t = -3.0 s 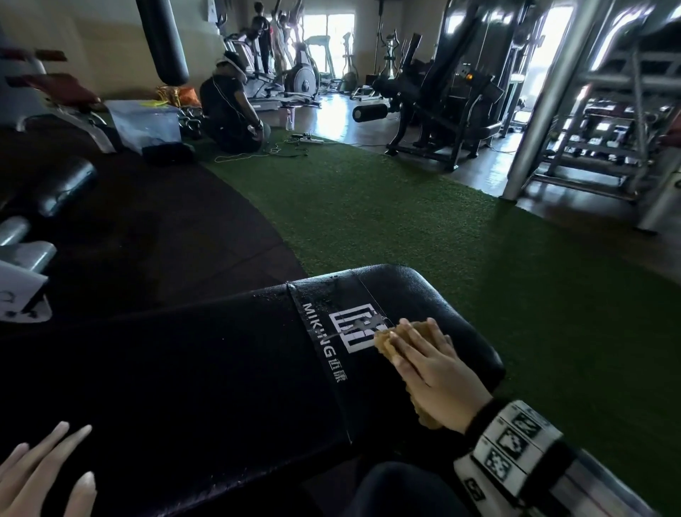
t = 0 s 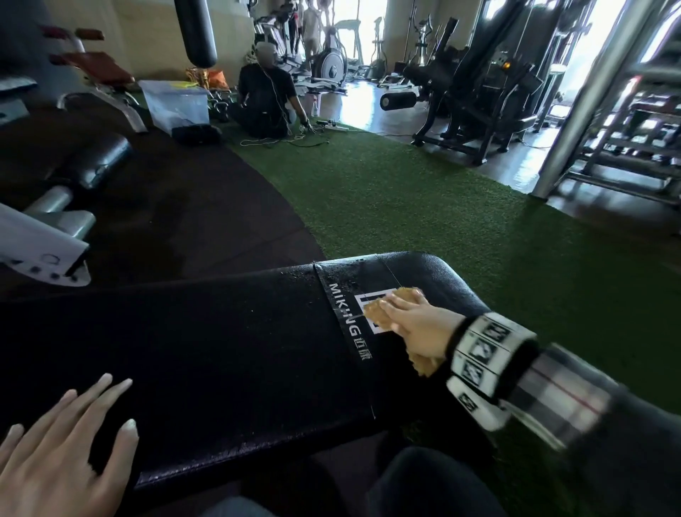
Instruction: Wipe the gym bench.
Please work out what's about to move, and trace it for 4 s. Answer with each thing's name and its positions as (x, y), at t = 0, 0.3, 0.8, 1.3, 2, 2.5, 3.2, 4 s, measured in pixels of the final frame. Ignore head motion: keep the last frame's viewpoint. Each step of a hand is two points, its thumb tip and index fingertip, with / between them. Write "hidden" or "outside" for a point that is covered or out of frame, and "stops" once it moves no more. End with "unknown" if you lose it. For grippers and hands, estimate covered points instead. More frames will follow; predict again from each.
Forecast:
tan cleaning cloth: (402, 320) (368, 344) (363, 320) (379, 298) (356, 291) (386, 282) (366, 266) (339, 265)
left hand: (121, 433)/(127, 390) (126, 427)/(129, 387) (123, 427)/(129, 387) (127, 430)/(131, 385) (124, 432)/(129, 387) (130, 432)/(133, 390) (131, 430)/(130, 392) (114, 418)/(111, 385)
right hand: (400, 327)/(384, 302) (369, 347)/(345, 319) (360, 325)/(343, 300) (374, 299)/(361, 275) (353, 294)/(339, 270) (382, 282)/(372, 263) (361, 265)/(354, 248) (330, 266)/(324, 256)

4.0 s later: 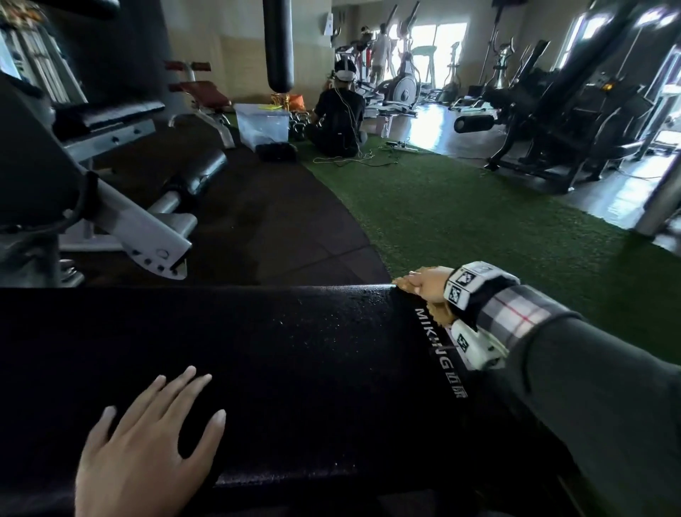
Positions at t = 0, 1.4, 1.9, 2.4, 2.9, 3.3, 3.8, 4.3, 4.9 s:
tan cleaning cloth: (425, 290) (401, 307) (422, 339) (410, 368) (382, 366) (438, 385) (431, 439) (385, 447) (298, 425)
left hand: (221, 413)/(213, 379) (203, 405)/(195, 370) (202, 405)/(191, 364) (200, 407)/(191, 364) (202, 406)/(190, 364) (202, 406)/(191, 364) (203, 404)/(192, 365) (200, 410)/(191, 367) (158, 399)/(152, 363)
right hand: (416, 290)/(407, 279) (395, 312)/(372, 298) (423, 342)/(389, 324) (410, 374)/(372, 358) (377, 368)/(346, 339) (438, 385)/(397, 356) (450, 459)/(395, 432) (390, 471)/(349, 422) (286, 450)/(273, 416)

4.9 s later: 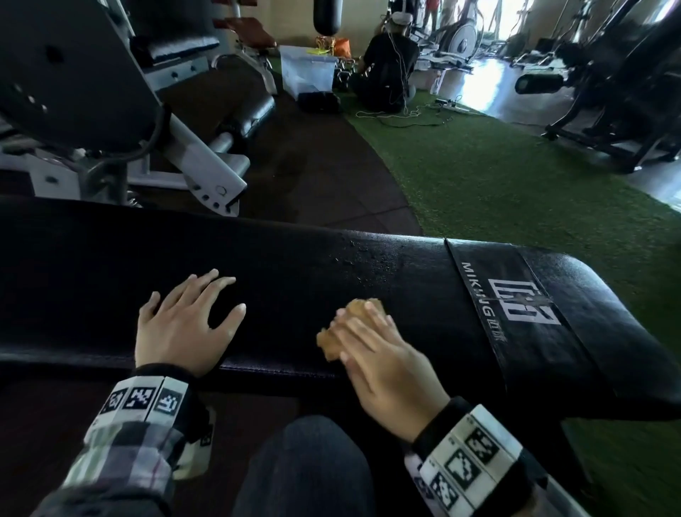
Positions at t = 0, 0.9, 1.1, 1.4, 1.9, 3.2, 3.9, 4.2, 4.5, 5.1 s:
tan cleaning cloth: (356, 338) (381, 360) (386, 329) (356, 352) (379, 291) (408, 264) (390, 250) (367, 261) stops
left hand: (240, 304)/(232, 276) (239, 302)/(231, 275) (239, 304)/(232, 276) (239, 302)/(232, 277) (239, 303)/(233, 275) (240, 301)/(230, 276) (238, 301)/(231, 274) (239, 301)/(230, 275) (239, 301)/(231, 275) (155, 294)/(152, 270)
right hand: (348, 355)/(334, 330) (384, 379)/(360, 344) (375, 333)/(359, 308) (359, 370)/(331, 335) (363, 294)/(356, 262) (395, 260)/(388, 240) (379, 246)/(374, 229) (361, 266)/(340, 237) (385, 264)/(353, 253) (356, 264)/(358, 253)

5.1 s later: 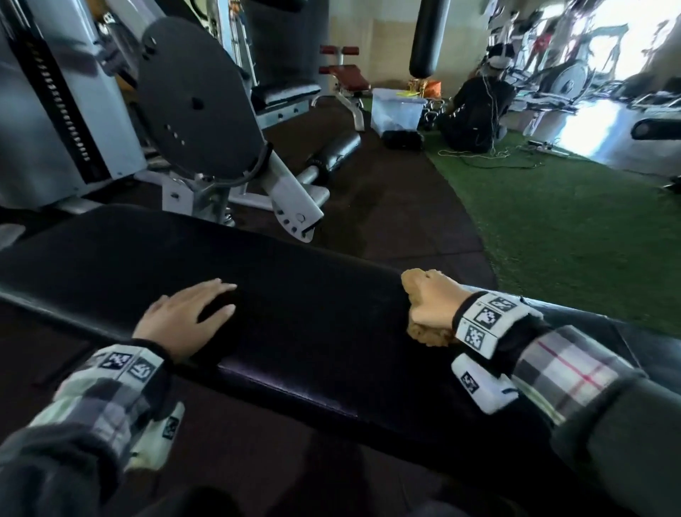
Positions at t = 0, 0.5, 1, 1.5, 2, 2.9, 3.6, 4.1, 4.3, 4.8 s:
tan cleaning cloth: (425, 310) (426, 306) (397, 280) (410, 295) (396, 302) (390, 312) (363, 312) (389, 328) (339, 320) (369, 353)
left hand: (232, 307)/(234, 285) (172, 287)/(184, 267) (169, 288)/(185, 269) (170, 289)/(185, 270) stops
right hand: (417, 310)/(420, 300) (413, 298)/(423, 266) (381, 275)/(384, 251) (401, 291)/(398, 264) (391, 304)/(379, 276) (375, 301)/(365, 274) (354, 310)/(337, 278) (379, 319)/(359, 289) (330, 318)/(311, 289) (362, 350)/(337, 315)

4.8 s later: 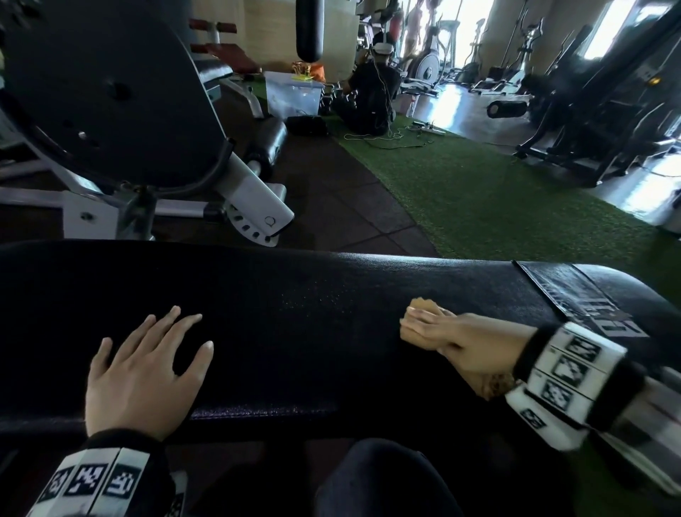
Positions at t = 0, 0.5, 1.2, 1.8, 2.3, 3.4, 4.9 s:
tan cleaning cloth: (450, 344) (437, 377) (410, 386) (308, 390) (309, 367) (370, 385) (339, 350)
left hand: (209, 343)/(199, 312) (209, 344)/(198, 312) (173, 343)/(168, 316) (159, 341)/(157, 313) stops
right hand: (441, 344)/(400, 317) (438, 378)/(387, 356) (400, 405)/(381, 360) (296, 417)/(276, 377) (288, 384)/(278, 346) (367, 414)/(342, 353) (326, 352)/(299, 314)

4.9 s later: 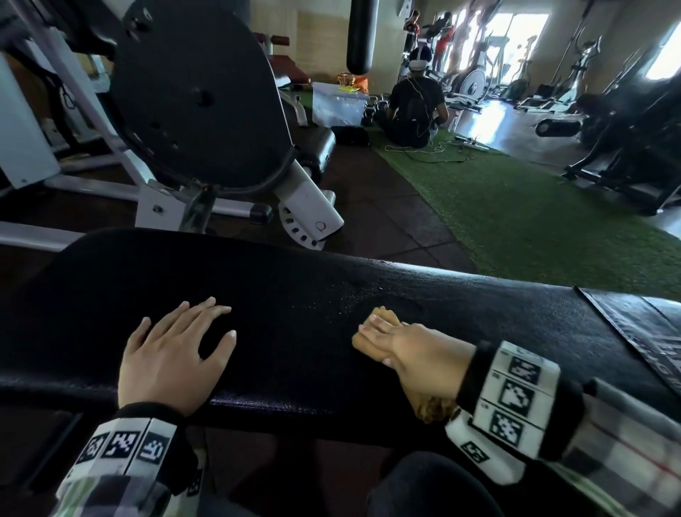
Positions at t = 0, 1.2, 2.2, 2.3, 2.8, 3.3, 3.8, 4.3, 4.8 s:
tan cleaning cloth: (398, 359) (436, 317) (376, 269) (366, 279) (382, 271) (407, 284) (392, 325) (353, 319) (362, 305)
right hand: (385, 360)/(359, 319) (421, 305)/(410, 283) (360, 259)/(356, 252) (352, 277)/(334, 259) (366, 267)/(348, 249) (393, 282)/(375, 263) (381, 330)/(351, 316) (343, 318)/(313, 306) (352, 304)/(337, 292)

